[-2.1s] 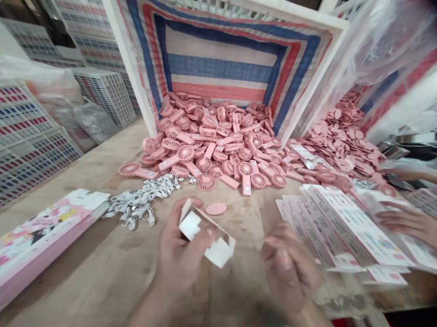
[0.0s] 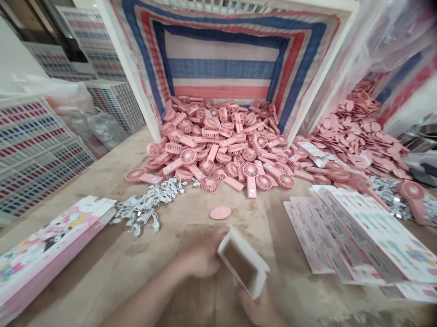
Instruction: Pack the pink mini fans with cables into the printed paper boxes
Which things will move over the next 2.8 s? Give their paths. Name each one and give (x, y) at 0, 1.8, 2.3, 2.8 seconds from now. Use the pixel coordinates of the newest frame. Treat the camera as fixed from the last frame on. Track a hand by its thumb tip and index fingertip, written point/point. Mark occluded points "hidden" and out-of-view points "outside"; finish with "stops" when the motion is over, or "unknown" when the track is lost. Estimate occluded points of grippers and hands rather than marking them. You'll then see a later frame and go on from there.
printed paper box: (243, 263) (237, 257) (233, 256) (231, 256)
pink mini fan: (203, 179) hidden (228, 253) (226, 254)
left hand: (232, 257)/(236, 244) (238, 276)/(239, 259) unknown
right hand: (238, 280)/(243, 256) (227, 282)/(227, 256) (224, 280)/(226, 252) (227, 280)/(227, 251)

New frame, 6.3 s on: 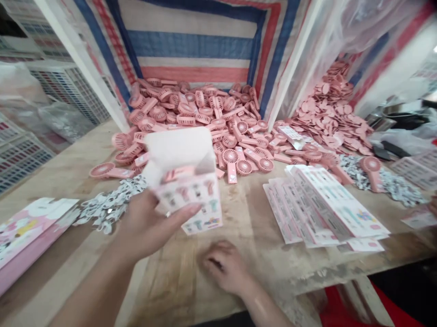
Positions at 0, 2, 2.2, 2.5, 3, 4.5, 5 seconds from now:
printed paper box: hidden (235, 253) (220, 269) (201, 244) (220, 251) (236, 257) hidden
left hand: (201, 208)/(194, 195) (225, 254)/(215, 215) (219, 266)/(208, 228) (194, 232)/(189, 227) (204, 239)/(220, 221) (215, 242)/(226, 234) (227, 179)/(223, 169)

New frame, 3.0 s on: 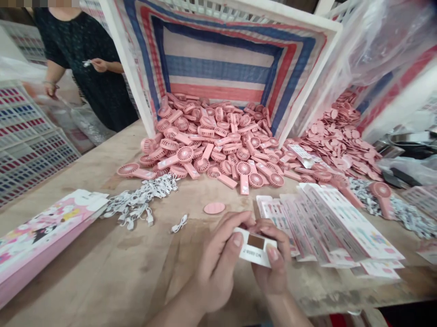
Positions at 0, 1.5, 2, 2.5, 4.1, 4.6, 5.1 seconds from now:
printed paper box: (255, 248) (253, 264) hidden hidden (246, 245) (242, 248) (241, 249)
pink mini fan: (222, 176) (222, 176) (218, 173) (214, 170) hidden (236, 247) (237, 248)
coiled white cable: (180, 223) (180, 223) (180, 223) (180, 223) (180, 223) (185, 225) (190, 227)
left hand: (238, 237)/(255, 222) (233, 247)/(243, 241) (240, 188)/(236, 179) (214, 176)/(211, 174) (250, 266)/(247, 248) (206, 234)/(208, 221) (183, 234)/(187, 231)

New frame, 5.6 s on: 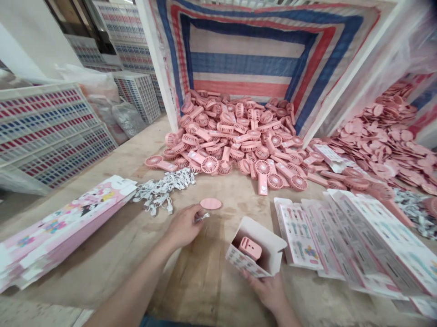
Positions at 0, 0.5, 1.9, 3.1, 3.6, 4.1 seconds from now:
coiled white cable: (203, 216) (207, 224) (207, 224) (268, 254) (266, 251) hidden
left hand: (200, 221)/(201, 221) (207, 208)/(203, 203) (204, 213)/(205, 208) (255, 248)/(257, 252) (247, 254)/(254, 261) (245, 243)/(263, 239)

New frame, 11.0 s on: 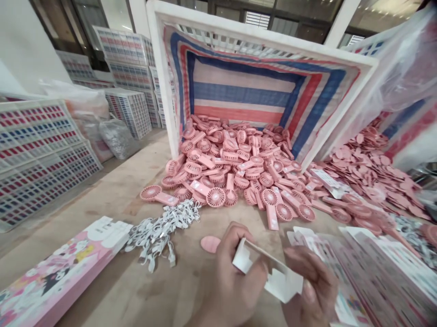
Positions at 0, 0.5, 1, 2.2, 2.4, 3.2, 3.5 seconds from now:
printed paper box: (268, 271) (279, 278) (277, 272) (240, 264) (244, 256) (246, 261) (247, 261)
pink mini fan: (208, 193) (208, 193) (208, 193) (208, 193) (208, 193) (217, 186) (217, 177)
left hand: (260, 259)/(253, 255) (279, 278)/(281, 252) (258, 260)/(271, 234) (231, 262)/(227, 241) (237, 278)/(240, 259) (209, 193)/(207, 185) (201, 157)/(192, 147)
right hand: (304, 285)/(308, 258) (303, 285)/(285, 261) (293, 271)/(276, 260) (263, 300)/(266, 274) (258, 291)/(262, 264) (240, 285)/(240, 258) (240, 286)/(240, 259)

